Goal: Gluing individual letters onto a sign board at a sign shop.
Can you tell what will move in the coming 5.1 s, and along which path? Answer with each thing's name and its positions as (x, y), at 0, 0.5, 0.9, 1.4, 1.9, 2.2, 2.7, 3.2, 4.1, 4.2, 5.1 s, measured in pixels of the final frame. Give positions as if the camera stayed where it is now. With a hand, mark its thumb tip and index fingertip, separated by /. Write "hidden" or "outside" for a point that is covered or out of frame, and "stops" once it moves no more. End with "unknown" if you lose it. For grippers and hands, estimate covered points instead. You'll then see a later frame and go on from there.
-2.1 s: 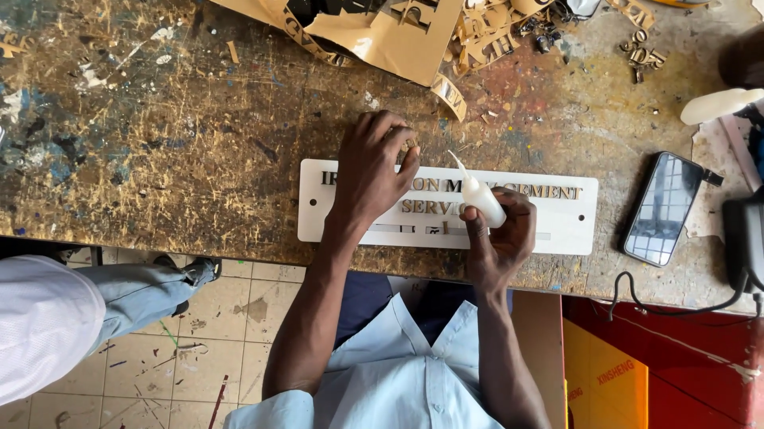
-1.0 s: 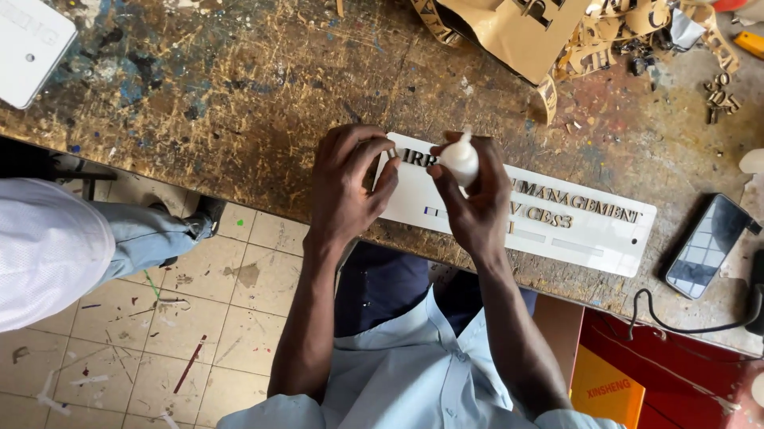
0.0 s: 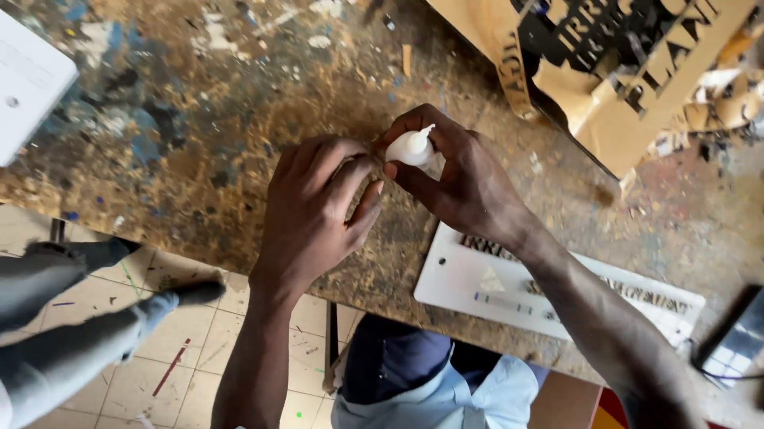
white glue bottle with thin nozzle: (409, 149) (360, 49) (372, 39) (613, 240) (684, 357) (659, 364) (634, 364) (633, 370) (634, 375) (633, 375) (658, 387)
left hand: (380, 179)/(372, 164) (322, 84)/(311, 69) (311, 71)/(298, 40) (475, 243)/(485, 226) (587, 334)/(593, 321) (580, 330)/(579, 319) (594, 324)/(598, 315) (601, 320)/(599, 308) stops
right hand: (384, 167)/(385, 144) (339, 74)/(343, 37) (345, 64)/(348, 31) (574, 257)/(629, 218) (661, 358)/(700, 335) (644, 362)/(670, 364) (620, 360)/(644, 357) (616, 363)/(642, 362) (620, 370)/(641, 367) (618, 370)/(641, 366) (648, 383)/(660, 382)

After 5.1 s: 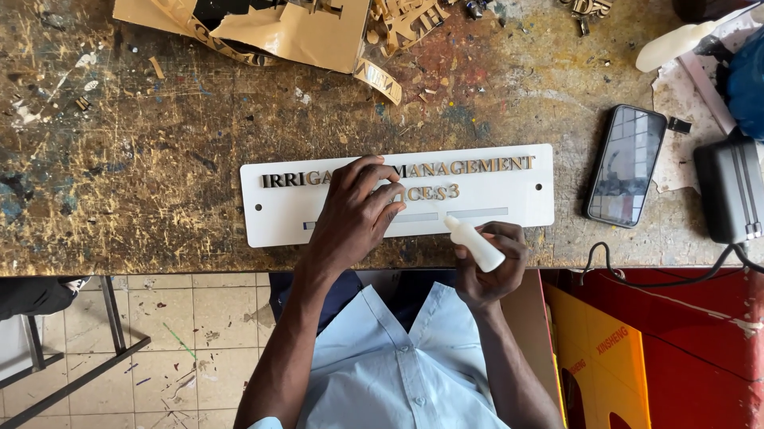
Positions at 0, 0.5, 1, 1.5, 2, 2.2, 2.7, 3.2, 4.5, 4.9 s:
white glue bottle with thin nozzle: (476, 244) (482, 241) (486, 243) (503, 236) (507, 225) stops
right hand: (460, 244)/(482, 240) (467, 243)/(493, 238) (470, 244)/(497, 238) (491, 241)/(514, 237) (500, 229)/(523, 225) stops

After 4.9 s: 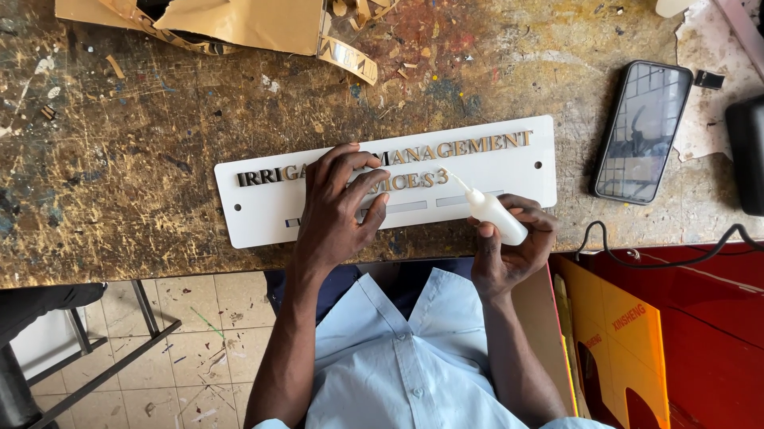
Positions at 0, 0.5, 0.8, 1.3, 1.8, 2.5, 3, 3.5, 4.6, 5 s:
white glue bottle with thin nozzle: (498, 218) (498, 217) (500, 217) (500, 216) (500, 216) (498, 215) (517, 207) (499, 217) (488, 212) (490, 214)
gold letter S: (427, 180) (427, 180) (427, 180) (427, 180) (427, 180) (427, 180) (427, 180) (402, 189) stops
left hand: (384, 194)/(389, 178) (360, 197)/(368, 189) (364, 207)/(369, 198) (403, 196)/(401, 181) (410, 192)/(409, 180) (373, 200)/(380, 192) (428, 190)/(427, 177) (403, 195)/(399, 182) stops
right hand: (488, 225)/(515, 217) (491, 228)/(518, 218) (492, 226)/(519, 216) (493, 226)/(519, 213) (492, 225)/(517, 212) (491, 226)/(516, 210) (513, 212)/(534, 201) (481, 217)/(509, 207) (468, 210)/(498, 203) (467, 212)/(498, 203)

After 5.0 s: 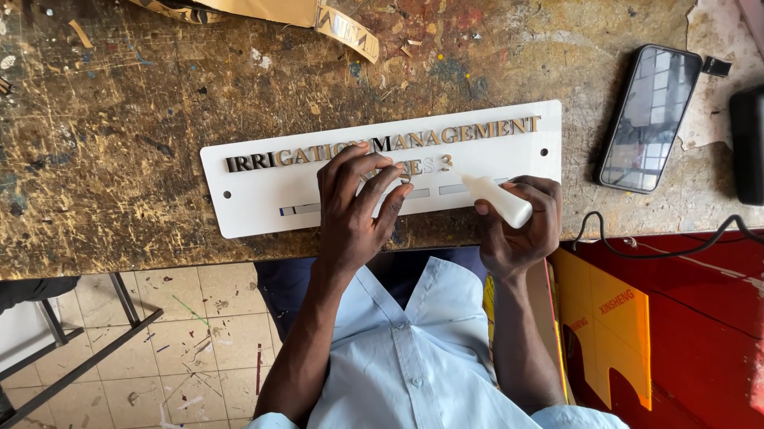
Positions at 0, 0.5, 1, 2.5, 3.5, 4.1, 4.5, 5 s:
white glue bottle with thin nozzle: (500, 201) (500, 200) (496, 199) (495, 210) (547, 199) (547, 199) (547, 200) (566, 188)
gold letter S: (406, 176) (405, 177) (405, 178) (405, 177) (430, 165) stops
left hand: (410, 186)/(404, 169) (409, 185)/(404, 169) (410, 184)/(404, 167) (409, 184)/(403, 168) (434, 172)/(430, 160) (430, 173)/(428, 155) stops
right hand: (477, 199)/(507, 190) (479, 198)/(508, 190) (473, 199)/(503, 189) (472, 209)/(501, 197) (545, 204)/(562, 192) (544, 208)/(565, 189) (548, 210)/(565, 191) (572, 203)/(584, 186)

